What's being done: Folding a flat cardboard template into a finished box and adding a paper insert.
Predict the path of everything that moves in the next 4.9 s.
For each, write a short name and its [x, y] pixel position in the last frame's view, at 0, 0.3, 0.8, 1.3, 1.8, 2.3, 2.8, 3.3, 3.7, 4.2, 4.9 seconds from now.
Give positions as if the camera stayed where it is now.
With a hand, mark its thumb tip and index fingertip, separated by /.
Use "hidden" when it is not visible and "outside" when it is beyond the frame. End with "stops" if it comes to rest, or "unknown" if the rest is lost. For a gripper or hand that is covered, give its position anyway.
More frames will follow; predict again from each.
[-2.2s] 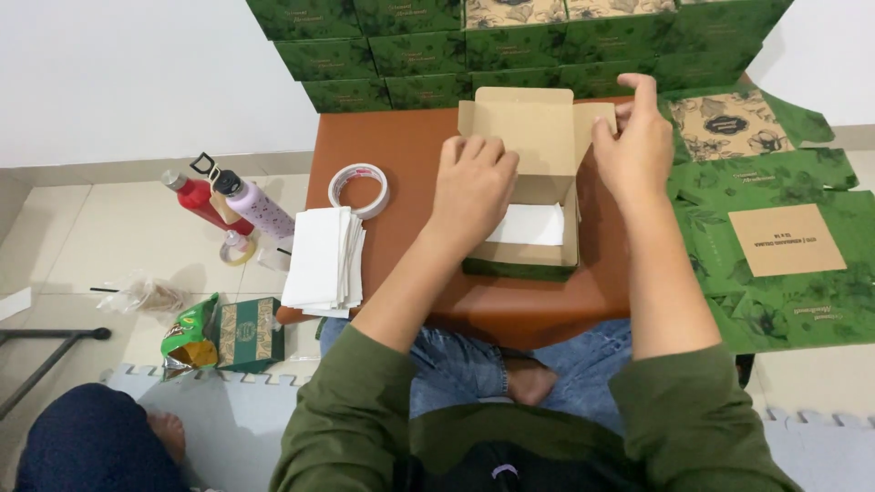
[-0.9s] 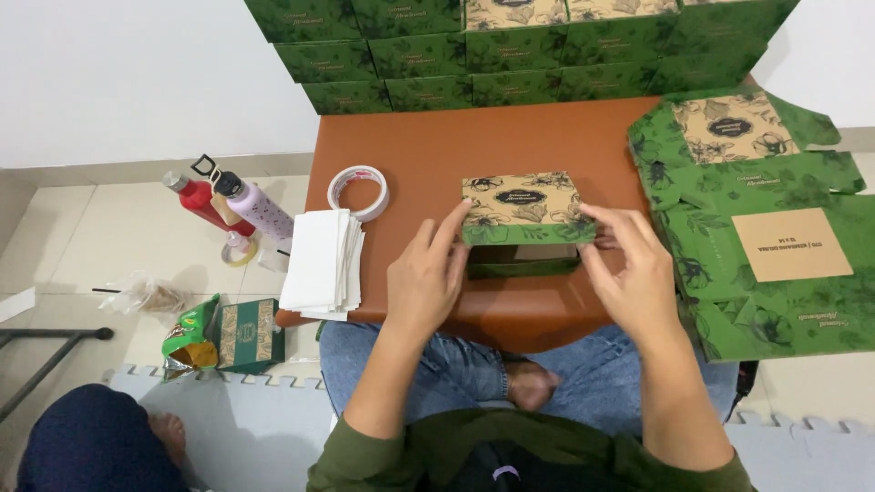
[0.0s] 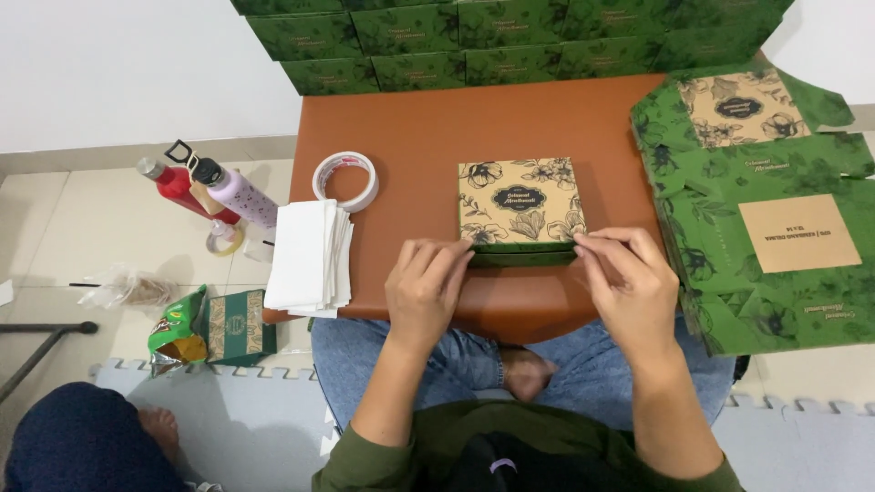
green and tan floral cardboard box: [520, 210] [519, 206] [517, 213] outside outside outside outside stops
left hand: [471, 250]/[473, 242] [468, 251]/[468, 249] [469, 271]/[456, 226] [465, 60]/outside [480, 30]/outside [483, 49]/outside [519, 186]/[501, 138] [535, 286]/[521, 236] [633, 299]/[615, 229] [696, 311]/[673, 220] [695, 309]/[671, 217]
right hand: [581, 246]/[576, 241] [581, 252]/[575, 245] [568, 275]/[580, 249] [576, 63]/[584, 23] outside outside [527, 102]/[539, 50] [549, 274]/[571, 225] [691, 312]/[699, 278] [706, 352]/[732, 306] [747, 334]/[767, 306]

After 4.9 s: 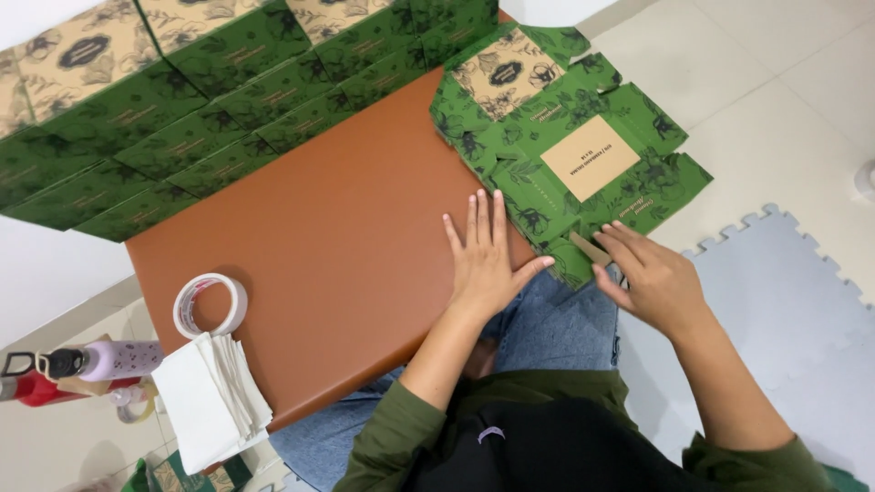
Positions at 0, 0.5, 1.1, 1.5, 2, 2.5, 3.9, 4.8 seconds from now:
green and tan cardboard box template: [569, 141] [579, 140] [446, 151] [375, 253] [370, 256] [355, 225] [375, 261] [377, 259]
left hand: [553, 262]/[499, 194] [550, 260]/[492, 195] [476, 377]/[418, 341] [415, 402]/[407, 380] [363, 394]/[357, 367] [320, 318]/[298, 308] [341, 403]/[340, 350] [306, 320]/[262, 304]
right hand: [598, 263]/[600, 234] [673, 184]/[651, 179] [569, 216]/[584, 187] [473, 294]/[481, 273] [462, 343]/[447, 308] [416, 254]/[411, 235] [493, 321]/[452, 275] [377, 274]/[373, 235]

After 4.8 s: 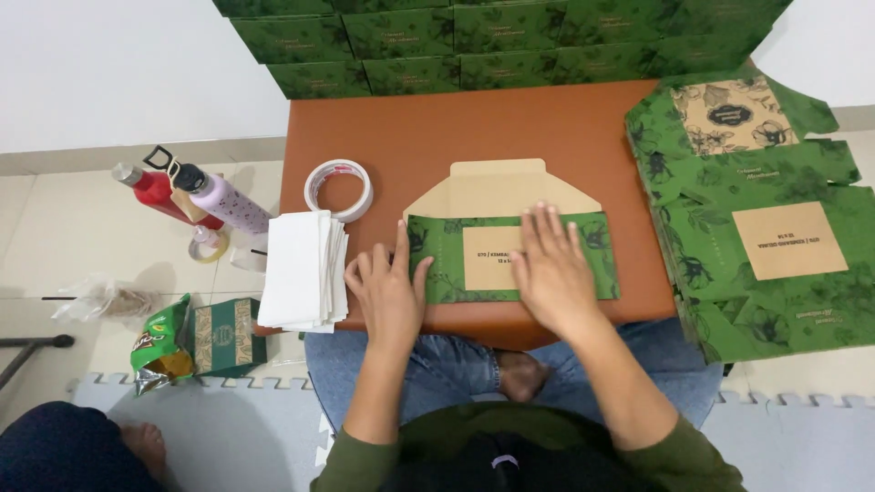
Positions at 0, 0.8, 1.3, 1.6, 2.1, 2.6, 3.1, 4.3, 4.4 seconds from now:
green and tan cardboard box template: [506, 239] [503, 242] [493, 246] [490, 245] [491, 245] [490, 251] [528, 250] [476, 270] [477, 271]
left hand: [431, 260]/[406, 226] [474, 315]/[460, 277] [488, 276]/[469, 234] [490, 276]/[471, 233] [490, 276]/[473, 233] [491, 289]/[512, 253] [437, 294]/[451, 283] [462, 339]/[468, 313] [474, 338]/[474, 316]
right hand: [516, 252]/[526, 216] [554, 260]/[565, 220] [539, 312]/[587, 257] [533, 301]/[555, 246] [517, 220]/[537, 185] [545, 294]/[567, 253] [644, 235]/[655, 216] [513, 308]/[498, 231] [562, 270]/[544, 219]

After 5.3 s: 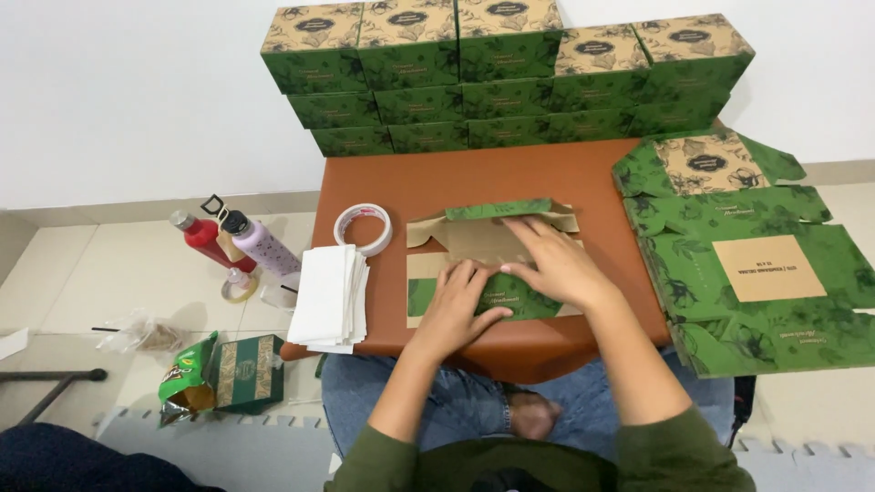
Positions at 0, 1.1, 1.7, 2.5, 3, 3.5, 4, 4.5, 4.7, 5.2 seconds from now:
green and tan cardboard box template: [492, 262] [504, 232] [502, 232] [491, 235] [491, 236] [489, 230] [486, 233] [490, 233] [489, 230] [497, 229]
left hand: [507, 316]/[502, 269] [517, 336]/[515, 321] [515, 324]/[521, 291] [520, 311]/[523, 269] [522, 312]/[524, 270] [521, 313]/[521, 268] [428, 344]/[407, 297] [476, 322]/[468, 313] [474, 317]/[458, 301] [473, 324]/[475, 285]
right hand: [510, 268]/[507, 222] [585, 332]/[618, 302] [554, 321]/[583, 294] [541, 245]/[535, 224] [539, 235]/[526, 204] [537, 283]/[536, 251] [541, 322]/[541, 291] [537, 322]/[540, 290] [494, 365]/[509, 295] [496, 352]/[501, 290]

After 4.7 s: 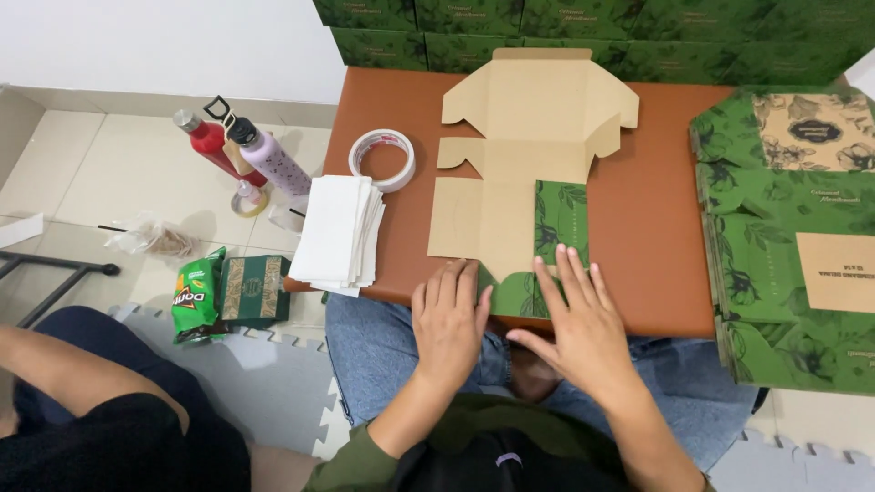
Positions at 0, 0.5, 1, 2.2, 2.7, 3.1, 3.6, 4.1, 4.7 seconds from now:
green and tan cardboard box template: [524, 186] [533, 185] [537, 184] [537, 223] [537, 220] [540, 202] [542, 206] [562, 203] [536, 218]
left hand: [493, 283]/[477, 263] [490, 290]/[499, 248] [513, 220]/[480, 174] [508, 190]/[474, 169] [509, 182]/[498, 148] [514, 150]/[514, 126] [509, 133]/[513, 108] [489, 147]/[477, 116] [449, 213]/[414, 193]
right hand: [508, 335]/[536, 261] [512, 321]/[527, 256] [504, 314]/[520, 259] [626, 270]/[611, 239] [571, 191]/[592, 159] [576, 139]/[587, 111] [555, 107]/[574, 100] outside outside

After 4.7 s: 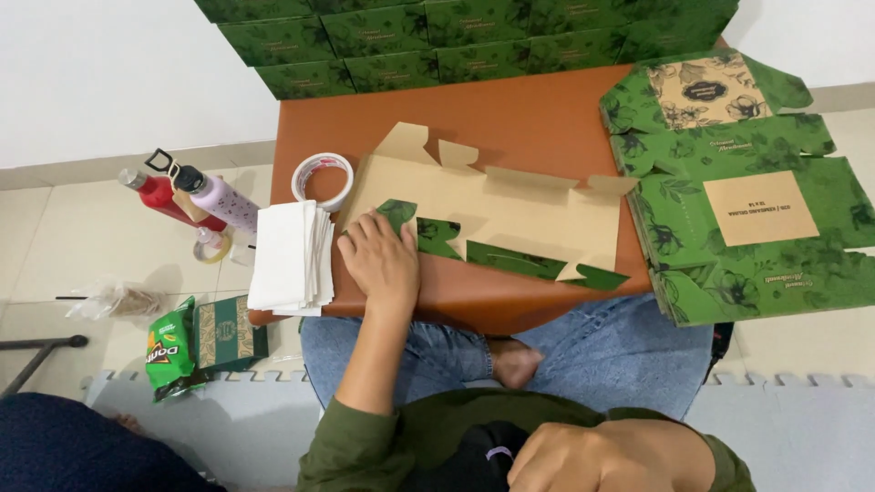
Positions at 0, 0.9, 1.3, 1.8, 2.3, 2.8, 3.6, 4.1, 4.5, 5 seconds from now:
green and tan cardboard box template: [485, 216] [480, 210] [480, 207] [480, 206] [481, 214] [496, 216] [471, 226] [478, 217] [478, 220] [471, 218]
left hand: [405, 224]/[368, 210] [519, 255]/[517, 258] [516, 254]/[519, 261] [514, 256]/[527, 263] [531, 274]/[539, 281] [432, 281]/[436, 251] [435, 315]/[426, 321] [459, 299]/[450, 288] [455, 297]/[452, 299] [459, 300]/[454, 304]
right hand: outside [595, 279]/[572, 277] [573, 264]/[568, 265] [555, 269]/[555, 274] [621, 257]/[585, 239] [554, 336]/[536, 319] [479, 294]/[488, 295] [504, 281]/[492, 269] [553, 270]/[529, 281] [507, 273]/[488, 277]

